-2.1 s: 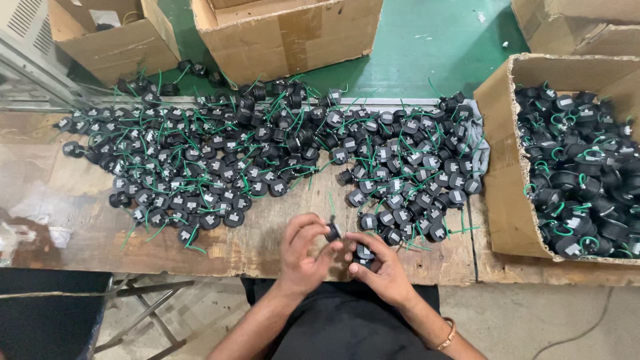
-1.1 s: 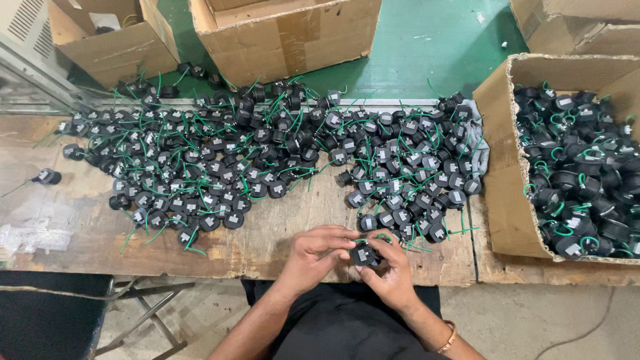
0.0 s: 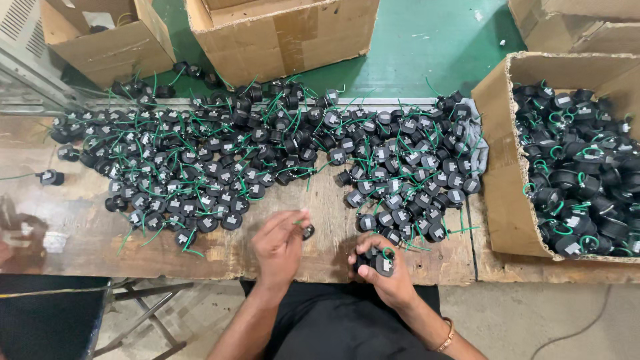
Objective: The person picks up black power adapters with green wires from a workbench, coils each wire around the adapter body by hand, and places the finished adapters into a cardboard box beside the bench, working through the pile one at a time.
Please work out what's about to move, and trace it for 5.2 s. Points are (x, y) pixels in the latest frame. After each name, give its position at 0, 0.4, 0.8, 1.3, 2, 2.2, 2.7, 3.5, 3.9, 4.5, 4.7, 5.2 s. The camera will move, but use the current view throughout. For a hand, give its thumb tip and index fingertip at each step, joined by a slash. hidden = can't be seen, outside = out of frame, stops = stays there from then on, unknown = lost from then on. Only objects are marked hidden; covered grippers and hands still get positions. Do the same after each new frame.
black adapter with green wire: (384, 263) (380, 274) (372, 273) (376, 271) (387, 257) (387, 260) (391, 267) (396, 258) (397, 251) (397, 257) (394, 266) (401, 258)
black adapter with green wire: (358, 262) hidden hidden hidden hidden hidden hidden hidden (369, 231) (371, 232) (369, 241) (372, 242)
black adapter with green wire: (306, 231) (359, 266) (354, 262) (357, 262) (373, 240) (372, 246) (377, 254) (387, 245) (392, 234) (394, 239) stops
black adapter with green wire: (284, 177) (284, 177) (284, 177) (290, 178) (354, 260) (356, 263) (355, 266) (367, 260) (369, 250) hidden hidden hidden
black adapter with green wire: hidden hidden hidden hidden (292, 167) (292, 167) (292, 167) (289, 181) (330, 246) (366, 253) (361, 263) (375, 266)
left hand: (304, 224)/(307, 214) (350, 256)/(359, 246) (359, 260)/(344, 253) (309, 190)/(303, 176) (352, 243)/(353, 239) (352, 243)/(357, 239) (357, 257)/(343, 251) (285, 192)/(287, 184) (319, 232)/(317, 229) (352, 263)/(353, 251) (359, 258)/(345, 255) (324, 191)/(310, 166)
right hand: (360, 272)/(362, 253) (353, 280)/(355, 257) (350, 275)/(355, 252) (351, 277)/(350, 253) (370, 260)/(366, 229) (364, 263)/(363, 237) (365, 269)/(367, 248) (383, 261)/(376, 233) (386, 253)/(382, 221) (373, 262)/(387, 223) (364, 272)/(383, 234) (393, 264)/(388, 224)

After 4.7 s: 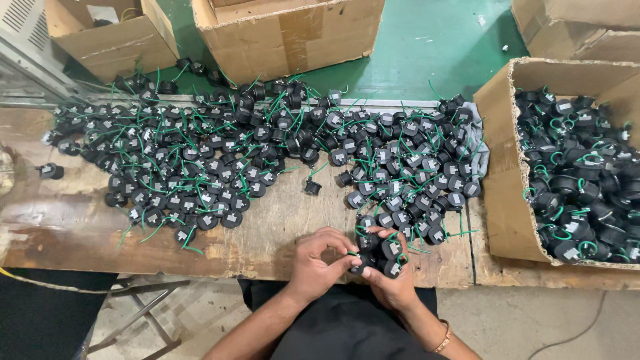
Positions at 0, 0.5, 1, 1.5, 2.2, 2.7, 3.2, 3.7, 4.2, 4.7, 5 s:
black adapter with green wire: (392, 268) (399, 260) (388, 263) (381, 268) (379, 271) (451, 260) hidden hidden hidden hidden hidden
black adapter with green wire: (368, 242) (371, 244) (357, 248) hidden hidden (408, 244) hidden hidden hidden hidden hidden
black adapter with green wire: (391, 248) (393, 243) (381, 243) (376, 245) (370, 248) (446, 234) hidden hidden hidden hidden hidden
black adapter with green wire: (360, 264) (374, 267) (357, 268) hidden hidden hidden hidden hidden hidden hidden hidden
black adapter with green wire: (312, 188) (312, 188) (312, 209) (361, 264) (357, 263) (428, 246) hidden hidden hidden hidden hidden
left hand: (358, 259)/(344, 255) (325, 191)/(311, 166) (306, 208)/(313, 199) (353, 251)/(361, 248) (362, 261)/(348, 252) (308, 220)/(302, 216) (314, 217)/(306, 208) (316, 217)/(309, 207) (317, 215)/(310, 207) (300, 202)/(293, 186) (291, 177)/(295, 168)
right hand: (363, 273)/(382, 235) (392, 266)/(388, 226) (375, 269)/(369, 223) (363, 275)/(366, 230) (349, 279)/(362, 235) (419, 261)/(443, 216) (577, 203)/(602, 189) (545, 176)/(559, 164) (574, 164)/(584, 157) (407, 257)/(406, 251) (366, 277)/(363, 271)

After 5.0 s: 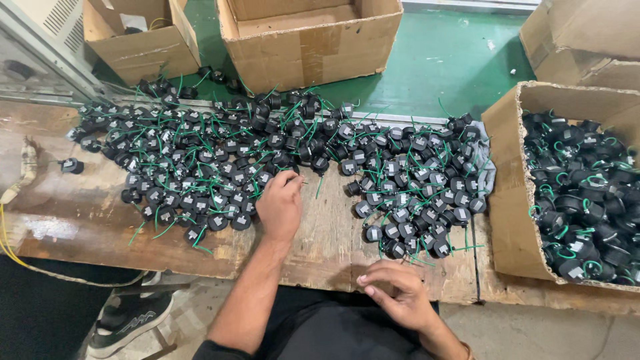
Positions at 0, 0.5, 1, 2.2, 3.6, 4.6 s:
black adapter with green wire: (285, 177) (357, 271) (358, 277) hidden hidden hidden
black adapter with green wire: hidden (306, 187) (306, 187) (361, 274) (366, 273) (360, 275)
left hand: (300, 185)/(303, 176) (358, 251)/(365, 244) (361, 273)/(347, 263) (356, 254)/(361, 248) (221, 233)/(191, 222) (241, 225)/(206, 203)
right hand: (369, 288)/(366, 282) (345, 285)/(340, 261) (346, 290)/(347, 278) (348, 282)/(354, 261) (354, 284)/(355, 267) (351, 286)/(349, 267)

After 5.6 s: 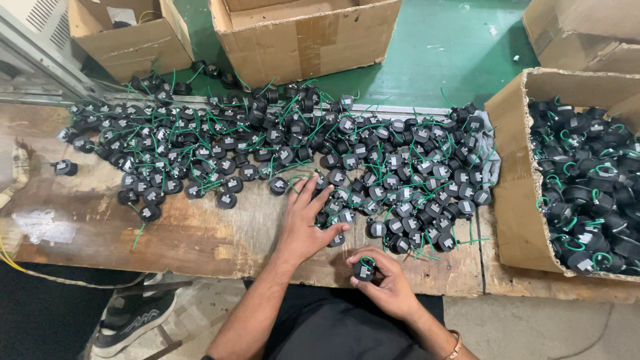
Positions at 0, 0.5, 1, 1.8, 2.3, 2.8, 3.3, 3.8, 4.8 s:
black adapter with green wire: (364, 269) (366, 272) (361, 275) (367, 275) (368, 274) (359, 281) (369, 275) (382, 272) (381, 293)
pile of black adapters with green wires: (205, 160) (210, 162) (209, 162) (217, 165) (214, 163) (219, 162) (220, 167) (223, 170) (234, 182)
left hand: (349, 229)/(329, 187) (255, 180)/(227, 159) (261, 194)/(236, 167) (299, 209)/(279, 184) (237, 108)/(212, 81) (241, 145)/(237, 117) (254, 187)/(238, 162) (144, 151)/(119, 141) (113, 118)/(87, 104)
right hand: (354, 281)/(352, 263) (357, 284)/(355, 265) (351, 286)/(349, 269) (357, 287)/(356, 267) (358, 285)/(357, 267) (350, 293)/(349, 274) (359, 286)/(357, 268) (370, 278)/(363, 264) (369, 303)/(366, 299)

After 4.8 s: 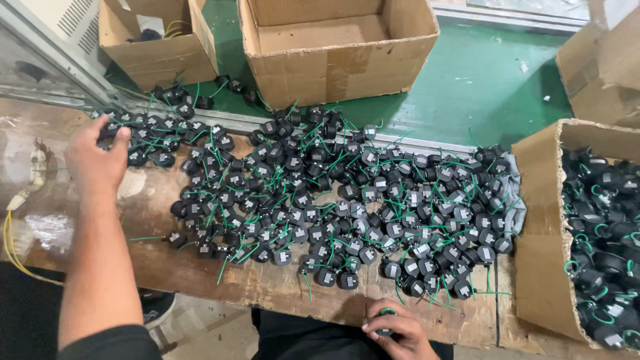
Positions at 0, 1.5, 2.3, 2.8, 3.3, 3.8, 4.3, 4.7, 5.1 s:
black adapter with green wire: (385, 326) (402, 308) (404, 277) hidden hidden hidden hidden hidden hidden
pile of black adapters with green wires: (245, 195) (224, 184) (223, 194) stops
black adapter with green wire: hidden hidden (310, 216) (375, 306) (368, 309) (383, 314) (384, 311) (390, 303) (390, 312)
black adapter with green wire: hidden hidden hidden hidden hidden (303, 193) (367, 301) (373, 292) (367, 299)
left hand: (132, 125)/(108, 109) (285, 192)/(281, 177) (306, 221)/(300, 219) (368, 306)/(370, 297) (360, 298)/(350, 283) (318, 205)/(318, 200) (374, 280)/(382, 277) (367, 300)/(366, 289) (341, 244)/(331, 237)
right hand: (372, 334)/(369, 330) (384, 308)/(382, 305) (383, 284)/(387, 263) (351, 310)/(357, 290) (346, 310)/(359, 295) (352, 313)/(372, 308) (355, 315)/(361, 278) (363, 304)/(369, 276) (358, 314)/(364, 288)

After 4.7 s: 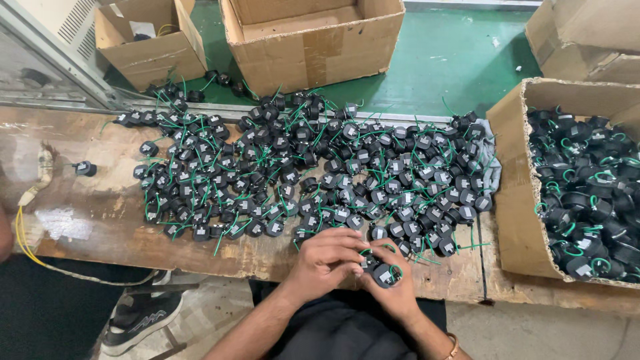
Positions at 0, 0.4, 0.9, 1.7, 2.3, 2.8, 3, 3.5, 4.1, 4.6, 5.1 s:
black adapter with green wire: (385, 275) (386, 283) (409, 263) (397, 274) (408, 267) (412, 258) (405, 260) (405, 267) (408, 278) (533, 281) hidden
black adapter with green wire: (367, 263) (362, 272) (395, 250) (389, 255) (399, 250) (409, 243) (398, 245) (398, 250) (406, 258) (530, 257) hidden
black adapter with green wire: hidden hidden (317, 206) (365, 264) (381, 263) (384, 242) (376, 238) (380, 241) (382, 250) (496, 238) hidden
black adapter with green wire: hidden hidden hidden hidden hidden (310, 200) (349, 254) (371, 263) (371, 269) (477, 256) (550, 134)
left hand: (361, 269)/(358, 258) (332, 218)/(322, 213) (318, 208)/(321, 203) (356, 266)/(354, 257) (337, 216)/(334, 207) (313, 202)/(316, 195) (349, 234)/(347, 230) (362, 256)/(370, 250) (368, 259)/(363, 250) (305, 240)/(298, 232) (295, 234)/(290, 229)
right hand: (360, 278)/(363, 251) (355, 287)/(359, 262) (400, 262)/(395, 237) (370, 272)/(378, 247) (401, 266)/(388, 242) (404, 259)/(399, 230) (390, 262)/(392, 231) (381, 270)/(392, 235) (381, 278)/(398, 246) (488, 270)/(516, 238) (587, 132)/(604, 105)

